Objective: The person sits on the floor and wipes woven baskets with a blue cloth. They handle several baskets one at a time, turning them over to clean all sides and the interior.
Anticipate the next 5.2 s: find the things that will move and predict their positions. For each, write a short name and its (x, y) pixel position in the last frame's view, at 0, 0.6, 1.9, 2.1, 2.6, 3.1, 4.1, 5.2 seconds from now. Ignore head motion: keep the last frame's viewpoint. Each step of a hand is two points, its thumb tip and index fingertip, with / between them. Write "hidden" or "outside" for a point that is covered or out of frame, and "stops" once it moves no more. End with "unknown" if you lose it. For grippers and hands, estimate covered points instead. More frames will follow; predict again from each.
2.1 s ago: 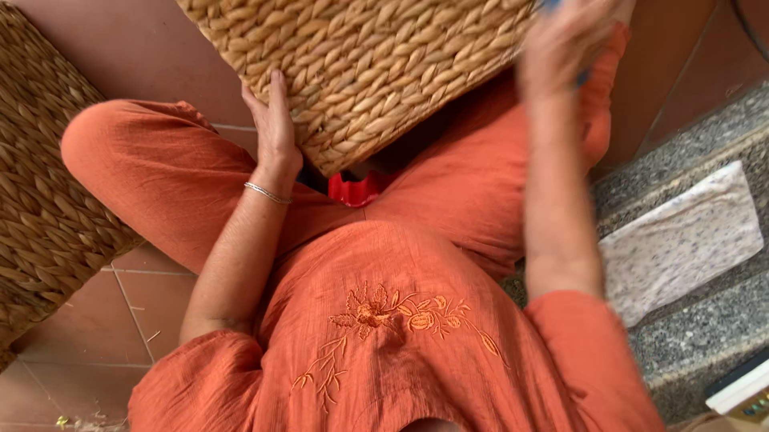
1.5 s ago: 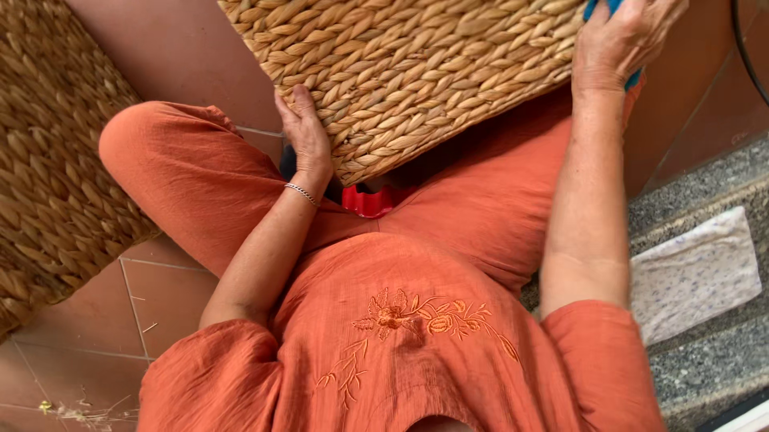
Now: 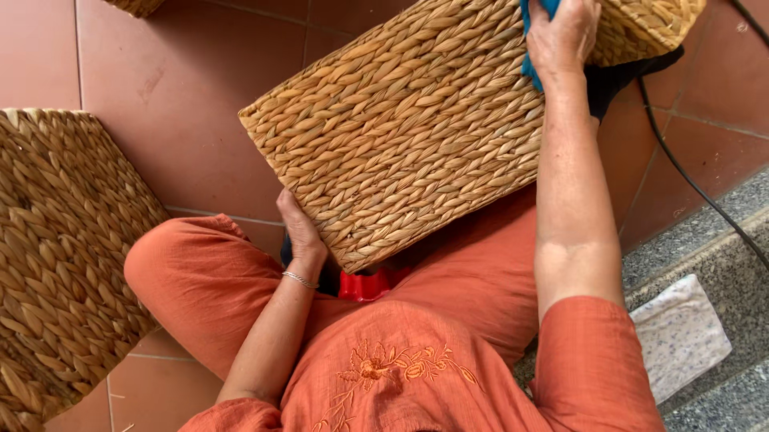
woven basket with handle cutout: (402, 130) (395, 114) (441, 127) (460, 117) (443, 131) (450, 113) (460, 80) (453, 61)
blue cloth: (537, 30) (623, 90) (636, 9) (407, 90) (641, 13) (367, 205) (408, 92) (616, 22)
left hand: (279, 183)/(293, 174) (196, 189)/(197, 140) (341, 191)/(305, 163) (332, 190)/(301, 165) (325, 200)/(302, 166) (309, 187)/(298, 154) (318, 142)/(294, 112) (318, 128)/(292, 104)
right hand: outside (623, 95)/(629, 69) (611, 26)/outside (425, 122)/(422, 85) (634, 29)/outside (392, 202)/(379, 181) (433, 105)/(416, 80) (578, 48)/(631, 7)

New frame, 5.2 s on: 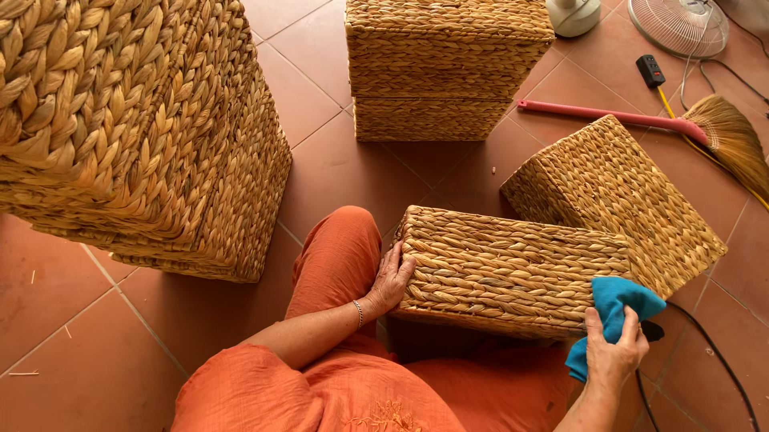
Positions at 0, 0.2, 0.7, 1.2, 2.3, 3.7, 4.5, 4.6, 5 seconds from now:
woven basket with handle cutout: (514, 271) (515, 274) (516, 278) (504, 287) (543, 313) stops
blue cloth: (618, 312) (619, 315) (445, 291) (625, 340) (505, 327) (472, 358) (446, 342) (451, 339) (462, 367)
left hand: (411, 260)/(400, 240) (410, 260)/(400, 241) (407, 260)/(400, 241) (392, 270)/(391, 251) (459, 309)/(486, 278) (456, 352)/(474, 331) (465, 336)/(479, 292) (467, 337)/(478, 290) (444, 389)/(484, 332)
right hand: (591, 315)/(628, 309) (590, 319)/(629, 314) (445, 327)/(462, 299) (584, 340)/(623, 336) (551, 361)/(528, 341) (503, 372)/(514, 344) (441, 363)/(479, 322) (450, 361)/(484, 324) (459, 360)/(477, 345)

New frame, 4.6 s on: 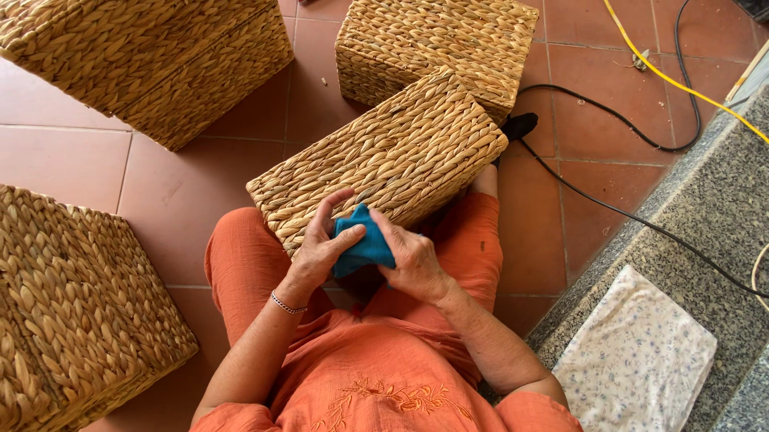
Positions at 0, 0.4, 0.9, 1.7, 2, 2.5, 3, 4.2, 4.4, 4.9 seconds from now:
blue cloth: (362, 242) (388, 255) (394, 207) (387, 232) (441, 189) (479, 130) (347, 207) (322, 145) (280, 190) (419, 131)
left hand: (366, 231)/(354, 187) (388, 281)/(384, 215) (391, 247)/(372, 213) (399, 277)/(407, 256) (382, 267)/(377, 234) (295, 223)/(280, 218) (291, 233)/(286, 219) (300, 227)/(290, 214) (298, 230)/(290, 215) (292, 230)/(290, 213)
right hand: (379, 258)/(375, 209) (384, 251)/(385, 229) (388, 238)/(391, 208) (394, 253)/(387, 235) (447, 191)/(452, 179) (473, 149)/(496, 130) (386, 215)/(384, 195) (340, 168)/(351, 157) (317, 186)/(311, 168) (419, 151)/(437, 145)

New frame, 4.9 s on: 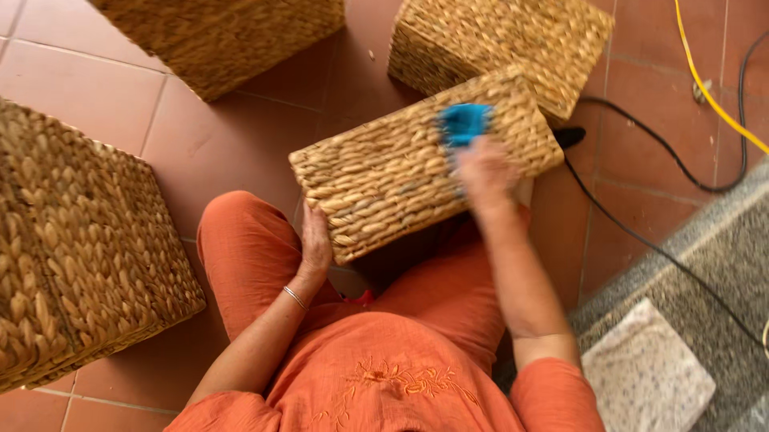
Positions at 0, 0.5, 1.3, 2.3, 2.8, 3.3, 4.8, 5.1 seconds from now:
woven basket with handle cutout: (424, 162) (413, 171) (407, 178) (413, 183) (391, 170) (389, 167) (539, 208) (511, 204)
blue cloth: (464, 130) (540, 156) (542, 154) (573, 162) (548, 175) (516, 191) (464, 240) (620, 148)
left hand: (317, 209)/(316, 190) (307, 214)/(307, 198) (304, 218)/(303, 203) (261, 175)/(286, 163) (244, 131)/(274, 134) (399, 34)/(373, 70) (457, 186)/(453, 181) (451, 176)/(451, 175)
right hand: (459, 151)/(480, 148) (525, 166)/(543, 170) (528, 161)/(545, 157) (572, 161)/(580, 161) (556, 170)/(560, 164) (529, 186)/(520, 180) (489, 267)/(507, 256) (617, 140)/(669, 129)

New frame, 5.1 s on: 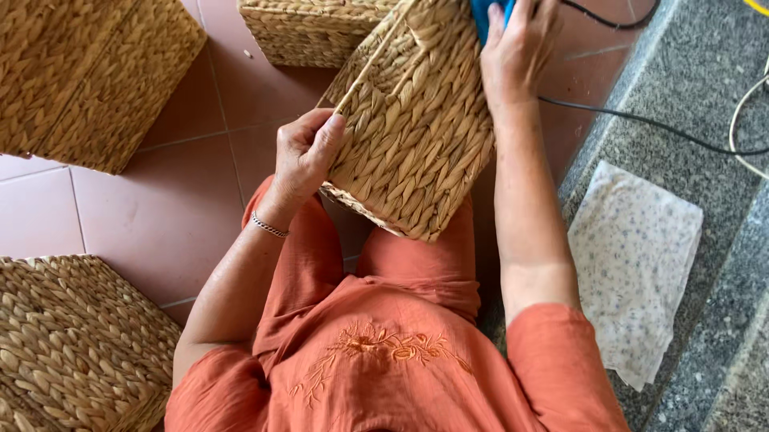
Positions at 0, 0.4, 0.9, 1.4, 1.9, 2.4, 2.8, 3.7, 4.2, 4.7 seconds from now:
woven basket with handle cutout: (411, 120) (401, 95) (391, 94) (413, 128) (401, 116) (395, 94) (359, 115) (309, 117) (375, 129) (400, 93)
blue cloth: (490, 14) (362, 138) (344, 169) (481, 0) (399, 59) (315, 183) outside (373, 49) outside (336, 186)
left hand: (336, 120)/(341, 120) (300, 116)/(307, 109) (280, 115)/(289, 113) (324, 142)/(327, 131) (304, 131)/(307, 123) (276, 118)/(288, 116) (265, 116)/(272, 113) (199, 114)/(211, 120) (276, 135)/(283, 157) (288, 119)/(296, 138)
right hand: (484, 8)/outside (389, 160)/(401, 131) (387, 181)/(392, 153) (468, 43)/(504, 11) (422, 88)/(433, 72) (350, 186)/(348, 165) outside (376, 84)/(400, 61) (390, 17)/(406, 7) (368, 193)/(371, 167)

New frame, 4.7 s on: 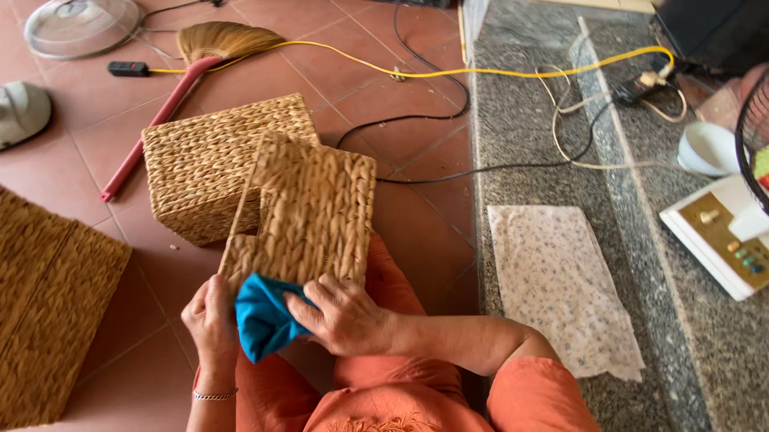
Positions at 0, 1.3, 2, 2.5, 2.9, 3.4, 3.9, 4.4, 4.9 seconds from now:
woven basket with handle cutout: (303, 222) (286, 227) (292, 223) (306, 233) (283, 207) (283, 227) (292, 231) (299, 222) (290, 208)
blue cloth: (272, 314) (286, 216) (275, 196) (280, 134) (269, 294) (293, 188) (299, 139) (256, 244) (250, 273)
left hand: (217, 279)/(229, 293) (213, 260)/(219, 281) (218, 256)/(233, 261) (231, 255)/(245, 269) (202, 257)/(217, 265) (199, 259)/(215, 267) (230, 259)/(238, 266) (222, 256)/(237, 265) (214, 243)/(230, 255)
right hand: (303, 308)/(296, 286) (312, 234)/(312, 211) (296, 215)/(296, 195) (288, 146)/(294, 127) (300, 280)/(290, 260) (310, 211)/(314, 185) (302, 157)/(309, 134) (299, 231)/(282, 217) (285, 264)/(277, 239)

